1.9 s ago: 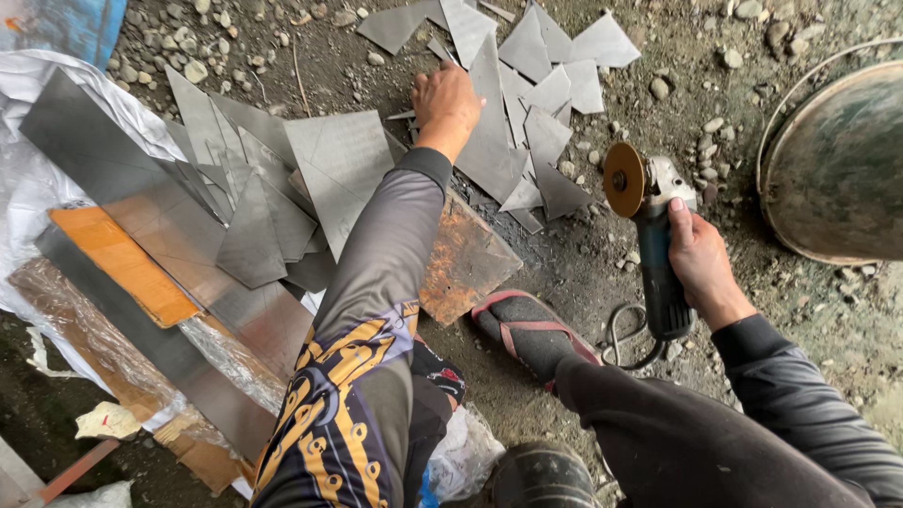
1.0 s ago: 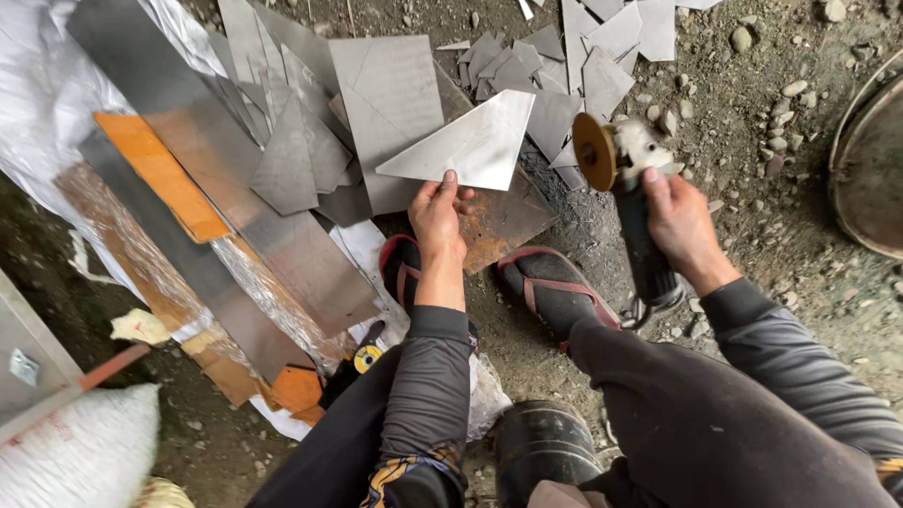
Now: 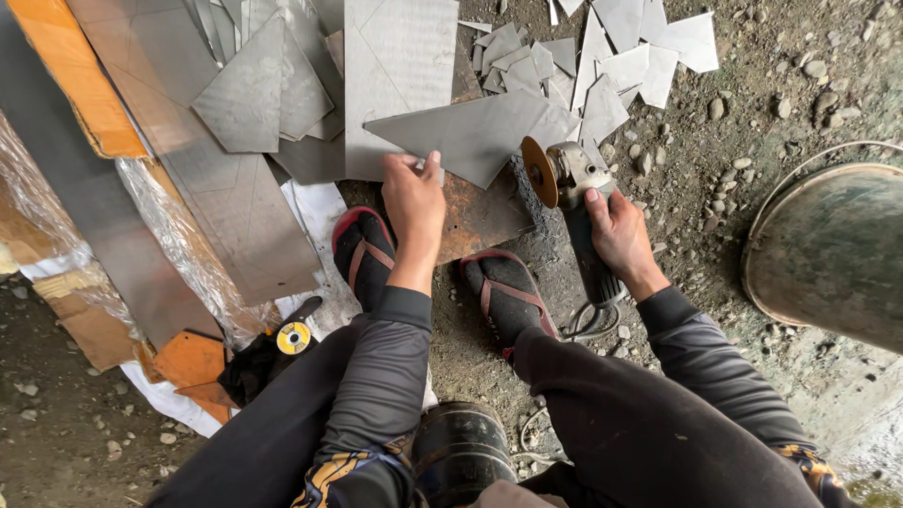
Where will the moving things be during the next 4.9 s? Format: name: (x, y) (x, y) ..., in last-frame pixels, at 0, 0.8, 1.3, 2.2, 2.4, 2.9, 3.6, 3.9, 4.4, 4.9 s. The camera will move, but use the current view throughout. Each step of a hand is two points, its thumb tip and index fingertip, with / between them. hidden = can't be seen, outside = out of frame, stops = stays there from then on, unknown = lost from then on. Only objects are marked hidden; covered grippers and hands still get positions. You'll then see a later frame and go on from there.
angle grinder: (584, 212) (591, 202) (589, 202) (593, 196) (593, 194) (588, 187) (591, 183) (588, 185) (589, 179) (588, 177)
left hand: (438, 155)/(421, 167) (483, 154)/(409, 130) (478, 153)/(414, 135) (454, 151)/(412, 131) (455, 150)/(414, 130) (453, 148)/(414, 128) (455, 150)/(416, 127) (455, 152)/(416, 127) (453, 144)/(414, 124) (455, 143)/(416, 124)
right hand: (592, 192)/(594, 199) (594, 181)/(595, 184) (594, 180)/(598, 187) (597, 178)/(604, 194) (596, 177)/(603, 194) (594, 169)/(600, 189) (594, 164)/(604, 183) (591, 165)/(599, 179) (593, 157)/(600, 181) (592, 155)/(594, 176)

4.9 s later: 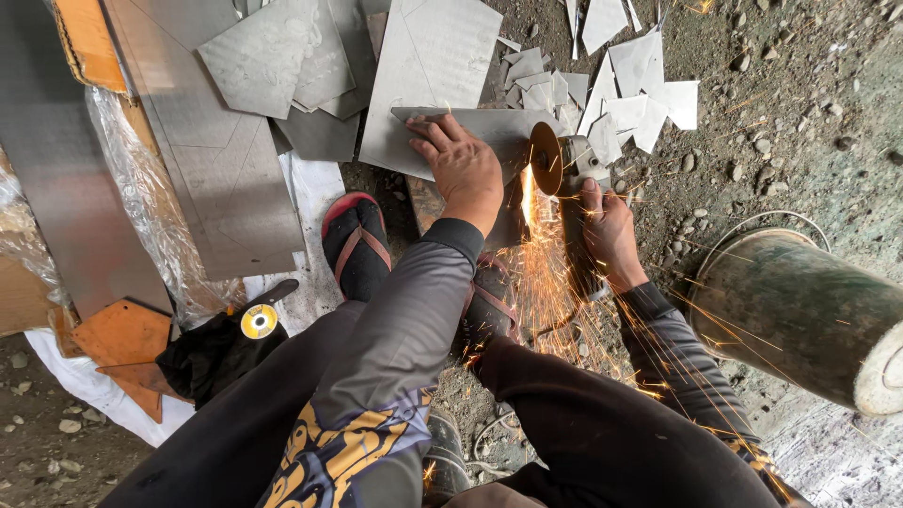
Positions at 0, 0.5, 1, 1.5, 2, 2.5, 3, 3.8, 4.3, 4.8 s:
angle grinder: (581, 203) (580, 202) (579, 204) (581, 195) (580, 190) (578, 187) (578, 185) stops
right hand: (591, 183)/(584, 203) (588, 178)/(590, 200) (586, 180)/(585, 198) (590, 170)/(588, 196) (589, 169)/(581, 192) (589, 164)/(584, 188) (589, 161)/(583, 181) (590, 150)/(591, 177) stops

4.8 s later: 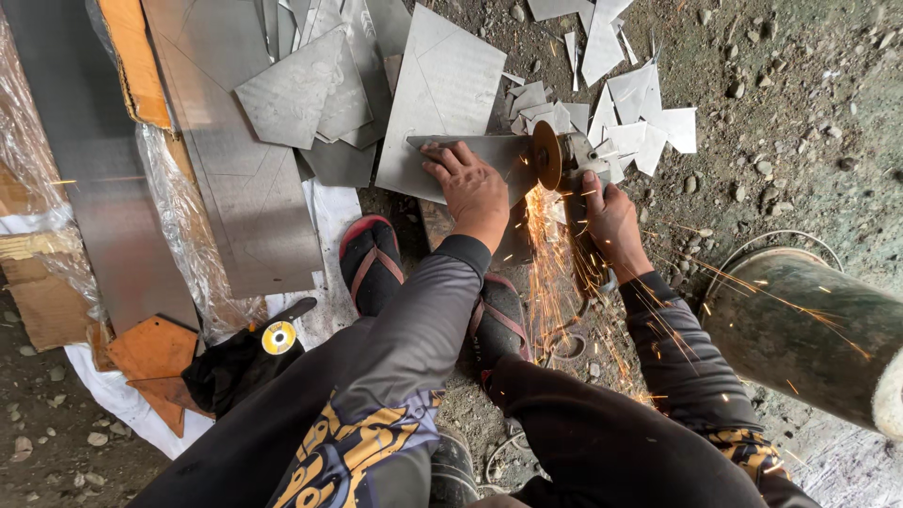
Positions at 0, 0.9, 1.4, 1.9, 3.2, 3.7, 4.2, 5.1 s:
angle grinder: (583, 198) (595, 209) (612, 239) (626, 244) (642, 260) (646, 258) (651, 259) (591, 266)
triangular metal sheet piece: (499, 157) (501, 161) (496, 156) (522, 145) (484, 90) (344, 47) (303, 90) (303, 90)
rectangular metal sheet with scribed lines: (442, 104) (442, 104) (442, 104) (442, 104) (442, 104) (442, 104) (488, 105) (525, 127)
left hand: (481, 171)/(450, 152) (495, 182)/(455, 141) (461, 155)/(434, 147) (510, 169)/(483, 127) (456, 82)/(451, 76) (348, 50)/(324, 29) (448, 127)/(430, 126) (474, 132)/(463, 116)
right hand: (591, 173)/(591, 201) (613, 185)/(599, 214) (637, 218)/(615, 242) (653, 225)/(625, 244) (671, 250)/(637, 254) (677, 244)/(648, 254) (685, 246)/(653, 259) (608, 249)/(598, 256)

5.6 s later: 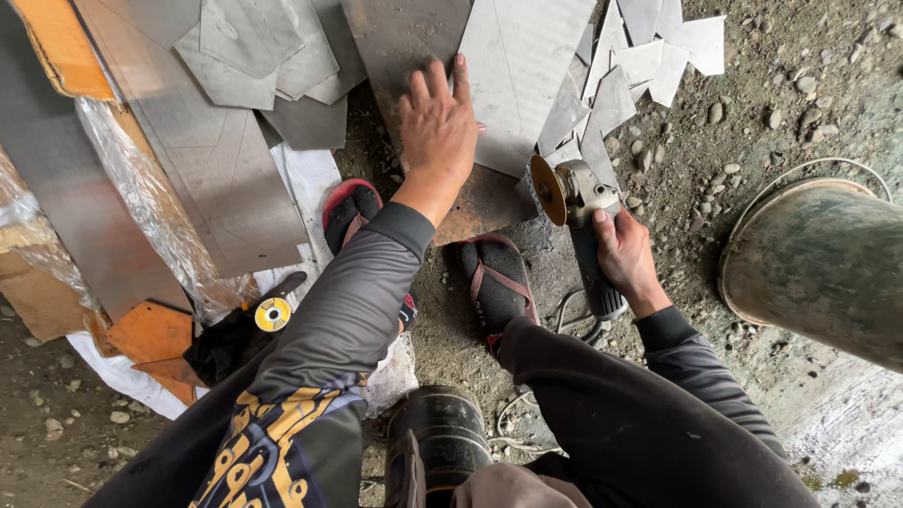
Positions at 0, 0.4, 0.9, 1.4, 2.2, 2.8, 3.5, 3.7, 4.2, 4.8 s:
angle grinder: (588, 229) (586, 220) (584, 218) (584, 216) (584, 206) (583, 206) (583, 203) stops
left hand: (475, 123)/(456, 54) (469, 105)/(462, 103) (473, 107)/(465, 109) (476, 108)/(468, 106) (480, 111)/(468, 105) (479, 114)/(466, 103) (479, 107)/(468, 94) stops
right hand: (601, 210)/(597, 208) (598, 205)/(596, 214) (597, 204)/(596, 216) (596, 201)/(598, 211) (596, 190)/(598, 207) (594, 188)/(593, 206) stops

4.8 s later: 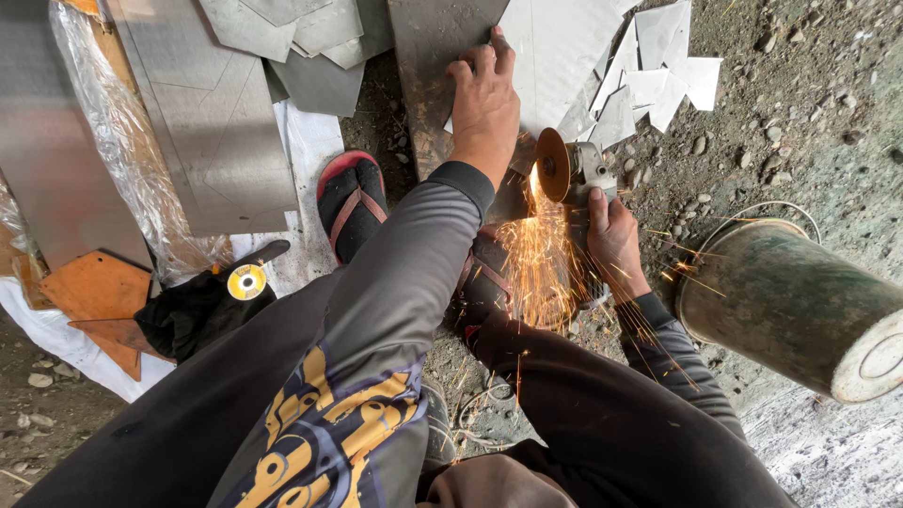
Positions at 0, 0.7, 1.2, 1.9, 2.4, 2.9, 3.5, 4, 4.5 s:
angle grinder: (584, 207) (583, 205) (583, 203) (582, 201) (581, 197) (581, 197) (580, 192) stops
right hand: (597, 192)/(596, 216) (600, 187)/(590, 209) (598, 186)/(593, 212) (597, 183)/(587, 205) (596, 178)/(592, 203) (597, 177)/(590, 200) (595, 172)/(592, 201) (594, 171)/(594, 202) (595, 169)/(590, 194)

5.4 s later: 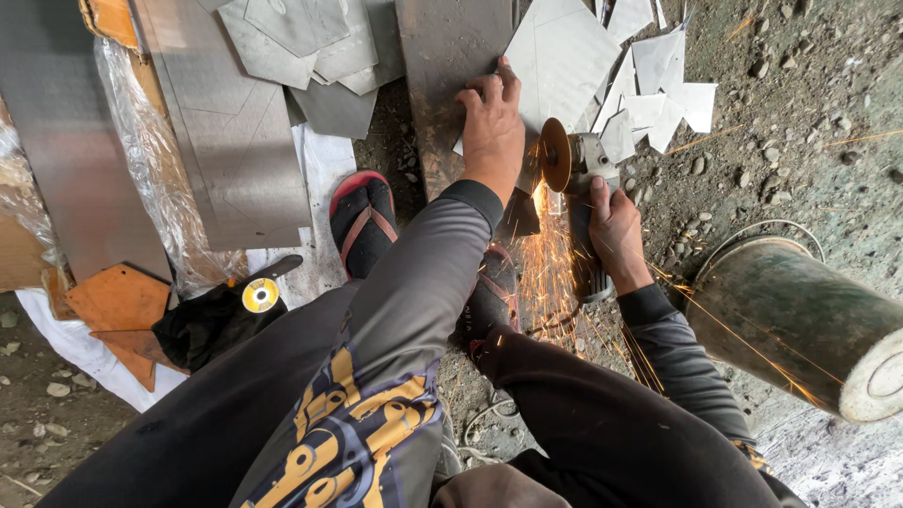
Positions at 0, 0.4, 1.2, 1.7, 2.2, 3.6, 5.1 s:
right hand: (599, 180)/(595, 203) (600, 184)/(596, 204) (601, 177)/(597, 198) (601, 171)/(599, 199) (601, 168)/(599, 192) (597, 168)/(595, 195) (597, 161)/(595, 191)

